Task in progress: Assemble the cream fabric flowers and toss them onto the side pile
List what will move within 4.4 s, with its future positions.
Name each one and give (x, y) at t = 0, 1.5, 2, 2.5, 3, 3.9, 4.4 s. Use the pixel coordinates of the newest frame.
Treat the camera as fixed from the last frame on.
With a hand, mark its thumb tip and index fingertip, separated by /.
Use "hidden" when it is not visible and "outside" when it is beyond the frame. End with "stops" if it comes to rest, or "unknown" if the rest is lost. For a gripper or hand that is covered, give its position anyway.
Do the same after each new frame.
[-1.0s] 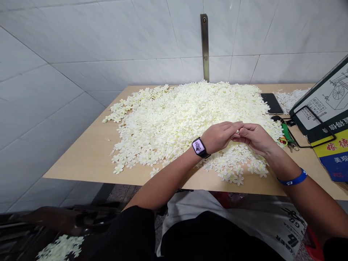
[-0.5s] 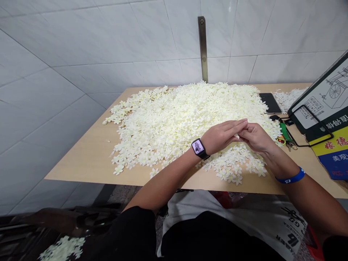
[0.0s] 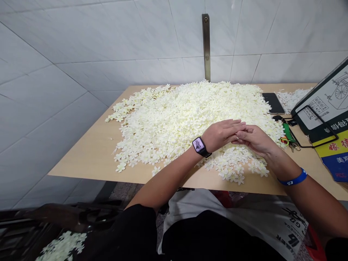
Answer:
left hand: (238, 136)/(247, 127) (238, 136)/(247, 124) (243, 138)/(255, 126) (238, 136)/(249, 122) (245, 144)/(253, 133) (245, 142)/(259, 129) (236, 136)/(249, 127)
right hand: (236, 133)/(232, 134) (235, 131)/(230, 138) (243, 135)/(236, 139) (234, 133)/(234, 132) (236, 139)/(236, 140) (236, 140)/(237, 141) (237, 132)/(234, 134)

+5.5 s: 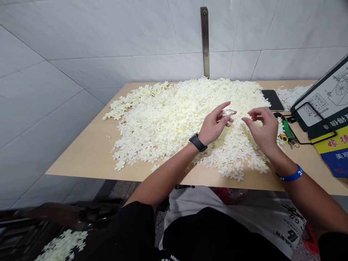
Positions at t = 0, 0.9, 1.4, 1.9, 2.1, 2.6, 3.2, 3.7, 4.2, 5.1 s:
small stack of cream fabric flowers: (228, 112) (240, 119) (233, 116) (239, 120) (239, 120) (239, 121) (239, 123) (239, 120) (237, 119) (239, 122)
left hand: (232, 116)/(233, 104) (238, 123)/(241, 115) (232, 118)/(234, 111) (237, 124)/(241, 114) (237, 124)/(241, 115) (237, 124)/(242, 116) (238, 125)/(243, 118) (239, 125)/(243, 117) (236, 121)/(239, 115) (239, 123)/(241, 119)
right hand: (242, 118)/(245, 115) (245, 120)/(243, 123) (242, 120)/(242, 117) (242, 120)/(240, 123) (244, 120)/(240, 124) (240, 122)/(239, 124) (243, 121)/(241, 126) (243, 119)/(244, 124) (239, 122)/(238, 122) (242, 121)/(239, 126)

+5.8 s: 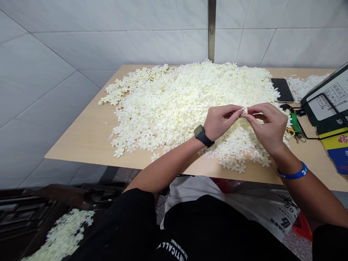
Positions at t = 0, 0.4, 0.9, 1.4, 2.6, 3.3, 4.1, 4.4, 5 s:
small stack of cream fabric flowers: (245, 110) (249, 111) (244, 114) (245, 110) (245, 113) (243, 116) (245, 112) (244, 111) (233, 108)
left hand: (245, 112)/(246, 112) (250, 123)/(254, 104) (246, 120)/(253, 108) (244, 116)/(251, 105) (245, 114)/(242, 115) (243, 115)/(236, 121) (244, 112)/(239, 118) (247, 113)/(241, 112) (236, 109)/(235, 110)
right hand: (244, 114)/(246, 113) (247, 111)/(249, 118) (246, 114)/(241, 115) (246, 111)/(243, 112) (246, 113)/(250, 113) (243, 117)/(245, 116) (244, 115)/(247, 114) (239, 116)/(246, 115) (256, 104)/(260, 106)

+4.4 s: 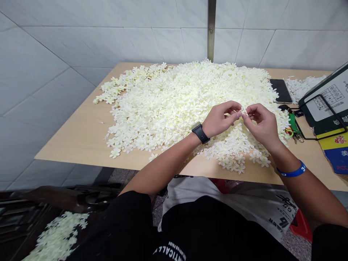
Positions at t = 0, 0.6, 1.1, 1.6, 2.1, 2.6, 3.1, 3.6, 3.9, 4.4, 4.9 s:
small stack of cream fabric flowers: (244, 112) (233, 108) (232, 104) (242, 108) (247, 112) (246, 111) (246, 112) (245, 113) (243, 112) (242, 109) (233, 98)
left hand: (247, 113)/(241, 112) (236, 109)/(235, 110) (236, 102)/(234, 107) (237, 109)/(241, 106) (244, 114)/(247, 114) (243, 112)/(245, 112) (242, 113)/(246, 113) (243, 112)/(245, 112) (245, 111)/(242, 110) (243, 109)/(238, 106) (234, 98)/(230, 98)
right hand: (239, 116)/(246, 116) (256, 105)/(260, 106) (251, 106)/(254, 104) (245, 110)/(248, 115) (246, 112)/(247, 118) stops

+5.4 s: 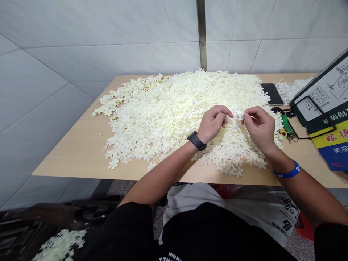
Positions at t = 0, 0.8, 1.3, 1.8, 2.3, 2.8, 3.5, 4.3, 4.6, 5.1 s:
small stack of cream fabric flowers: (226, 117) (224, 107) (226, 111) (228, 115) (238, 118) (234, 120) (236, 115) (234, 120) (236, 119) (229, 114)
left hand: (226, 113)/(232, 117) (232, 107)/(227, 112) (234, 112)/(233, 113) (238, 117)/(232, 115) (238, 124)/(233, 123) (235, 117)/(229, 125) (237, 113)/(231, 118) (239, 114)/(228, 124) (239, 115)/(233, 120) (233, 110)/(224, 122)
right hand: (243, 114)/(244, 118) (247, 110)/(249, 115) (246, 108)/(248, 114) (246, 111)/(246, 109) (235, 120)/(237, 120) (236, 120)/(239, 118) (245, 113)/(244, 118) (232, 123)/(233, 124) (238, 118)/(237, 119) (242, 115)/(243, 122)

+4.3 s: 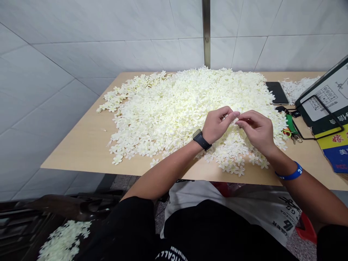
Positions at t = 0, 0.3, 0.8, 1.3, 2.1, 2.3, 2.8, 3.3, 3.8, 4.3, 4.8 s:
small stack of cream fabric flowers: (237, 118) (240, 117) (232, 113) (238, 118) (232, 112) (233, 111) (230, 110) (239, 115) stops
left hand: (242, 112)/(231, 122) (243, 113)/(236, 118) (237, 108)/(227, 120) (244, 113)/(233, 122) (232, 111)/(229, 118) (235, 109)/(231, 119) (231, 110)/(238, 105) (237, 115)/(240, 116) (243, 117)/(233, 121) (239, 118)/(233, 119) (237, 116)/(240, 117)
right hand: (235, 121)/(236, 123) (241, 116)/(241, 118) (245, 114)/(246, 120) (237, 120)/(237, 121) (250, 109)/(253, 116) (243, 113)/(246, 113) (246, 112)/(247, 104) (242, 117)/(241, 117) (241, 117)/(240, 117) (243, 115)/(244, 113) (242, 117)/(240, 117)

